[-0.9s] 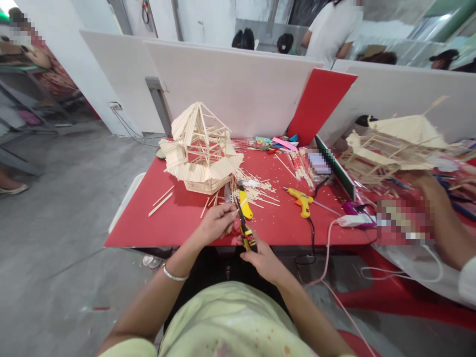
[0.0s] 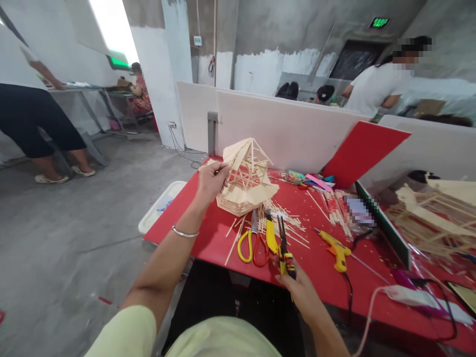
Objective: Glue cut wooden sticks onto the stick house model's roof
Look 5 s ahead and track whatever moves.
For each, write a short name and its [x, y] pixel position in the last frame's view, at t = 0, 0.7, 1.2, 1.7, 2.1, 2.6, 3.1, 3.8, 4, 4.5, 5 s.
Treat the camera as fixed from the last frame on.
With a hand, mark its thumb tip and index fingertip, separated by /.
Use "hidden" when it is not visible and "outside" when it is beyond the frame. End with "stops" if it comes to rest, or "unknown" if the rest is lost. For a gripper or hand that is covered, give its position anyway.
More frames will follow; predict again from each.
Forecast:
yellow and black pliers: [285, 256] [279, 256] [276, 255] [265, 254] [263, 256] [262, 257] [270, 254] [288, 254] [290, 256] [288, 258] [288, 263]
thin wooden stick: [228, 164] [231, 160] [232, 160] [230, 159] [230, 160] [230, 160] [253, 198] [288, 227] [290, 231] [290, 235] [291, 241]
left hand: [231, 167]/[231, 171] [230, 167]/[230, 173] [233, 166]/[229, 170] [231, 166]/[228, 171] [232, 167]/[229, 172] [233, 167]/[230, 171] [245, 203]/[246, 205] [280, 232]/[279, 238] [281, 235]/[278, 243] [282, 241]/[277, 250] [286, 248]/[277, 255]
right hand: [278, 272]/[276, 258] [273, 274]/[270, 259] [271, 275]/[268, 260] [263, 276]/[259, 259] [259, 277]/[257, 254] [259, 279]/[257, 254] [266, 277]/[269, 245] [290, 275]/[297, 244] [291, 276]/[298, 246] [290, 278]/[291, 248] [293, 284]/[291, 252]

